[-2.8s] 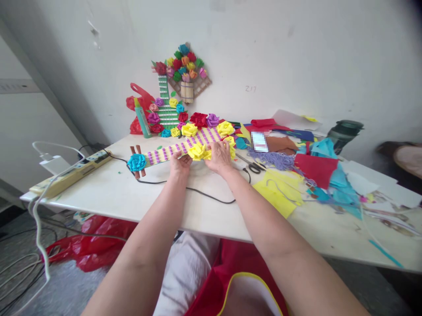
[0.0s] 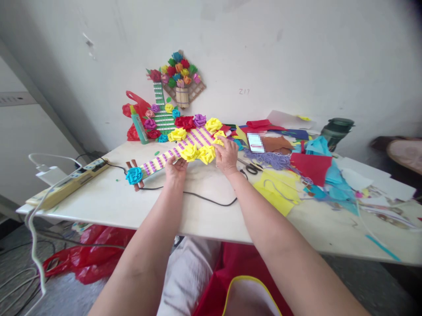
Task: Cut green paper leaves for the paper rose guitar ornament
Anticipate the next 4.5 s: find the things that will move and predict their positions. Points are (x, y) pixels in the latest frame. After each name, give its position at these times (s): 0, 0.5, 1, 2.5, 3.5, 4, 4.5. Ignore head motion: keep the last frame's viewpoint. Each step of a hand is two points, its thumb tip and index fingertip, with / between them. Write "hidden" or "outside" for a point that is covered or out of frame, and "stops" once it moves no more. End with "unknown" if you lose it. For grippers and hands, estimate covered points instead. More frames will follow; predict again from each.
paper rose guitar ornament with purple stripes: (189, 144) (188, 144) (189, 143) (191, 139) (191, 141) (196, 153) (200, 159)
right hand: (216, 149)/(211, 146) (216, 149)/(213, 144) (235, 142)/(234, 138) (235, 144)/(228, 144) (245, 142)/(237, 143) (247, 137)/(238, 141) unknown

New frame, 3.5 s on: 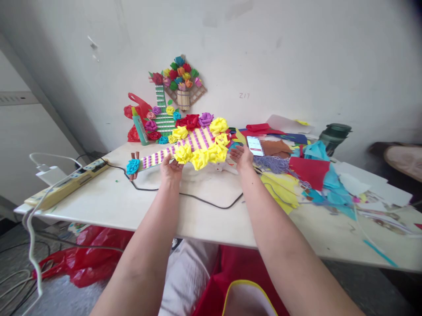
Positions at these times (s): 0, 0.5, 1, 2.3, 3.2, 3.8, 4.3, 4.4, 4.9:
paper rose guitar ornament with purple stripes: (191, 143) (196, 155) (200, 162) (198, 158) (193, 149) (192, 146) (193, 144) (193, 144) (191, 147)
left hand: (171, 156)/(172, 153) (174, 155)/(177, 153) (180, 157)/(185, 156) (175, 154)/(179, 152) (174, 153)/(175, 150) (171, 154)/(171, 149) (177, 151)/(175, 147) (177, 152)/(175, 146) (159, 154)/(173, 153)

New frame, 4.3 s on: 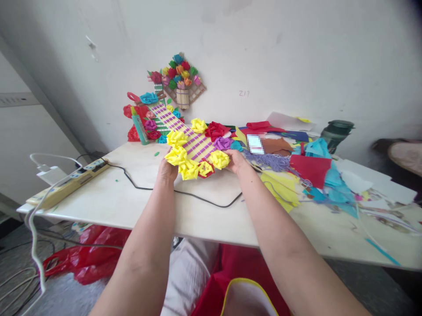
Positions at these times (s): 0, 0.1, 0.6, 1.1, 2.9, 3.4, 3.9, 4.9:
left hand: (176, 150)/(174, 145) (176, 151)/(174, 145) (158, 153)/(172, 152) (163, 151)/(172, 153) (165, 149)/(167, 147) (162, 148)/(162, 148) unknown
right hand: (222, 151)/(219, 150) (222, 151)/(220, 150) (218, 153)/(218, 153) (216, 156)/(215, 154) (200, 156)/(201, 154) unknown

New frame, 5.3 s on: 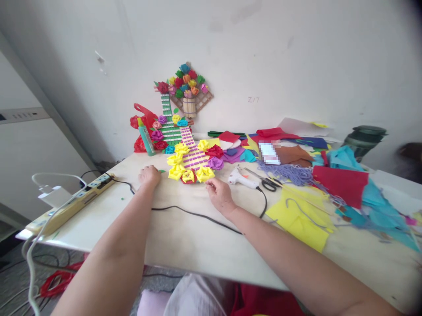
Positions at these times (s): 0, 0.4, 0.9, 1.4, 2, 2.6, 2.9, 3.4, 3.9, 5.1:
small green paper leaf: (162, 171) (163, 171) (161, 170) (181, 158) (212, 180) (223, 175) (225, 174) (223, 175) (222, 176) (225, 174)
left hand: (159, 172)/(157, 172) (162, 169)/(155, 169) (160, 170)/(157, 170) (178, 156)/(173, 154) (209, 176)/(206, 170) (198, 181)/(199, 182) (201, 184)/(201, 180) (202, 183)/(199, 174) (201, 181)/(196, 172) (202, 177)/(191, 168)
right hand: (209, 186)/(204, 185) (210, 186)/(205, 185) (209, 187)/(204, 185) (213, 183)/(208, 176) (214, 180)/(208, 179) (225, 174)/(221, 174) (226, 174)/(223, 173) (224, 174)/(222, 175) (223, 175)/(221, 176) (226, 171)/(224, 173)

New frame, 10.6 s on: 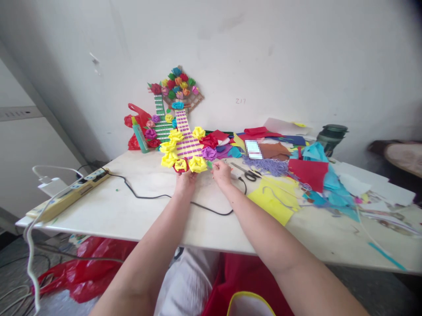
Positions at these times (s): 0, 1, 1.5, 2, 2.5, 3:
paper rose guitar ornament with purple stripes: (188, 143) (182, 145) (187, 147) (178, 142) (166, 141) (164, 139)
small green paper leaf: (210, 165) (209, 164) (209, 164) (210, 165) (207, 167) (203, 170)
left hand: (193, 169)/(183, 161) (188, 169)/(179, 161) (191, 170)/(183, 161) (183, 166)/(174, 158) (172, 163)/(163, 156) (168, 161)/(159, 154)
right hand: (214, 166)/(211, 166) (213, 166)/(210, 167) (213, 166)/(210, 167) (213, 167)/(211, 168) (212, 169)/(209, 170) (207, 172)/(204, 173)

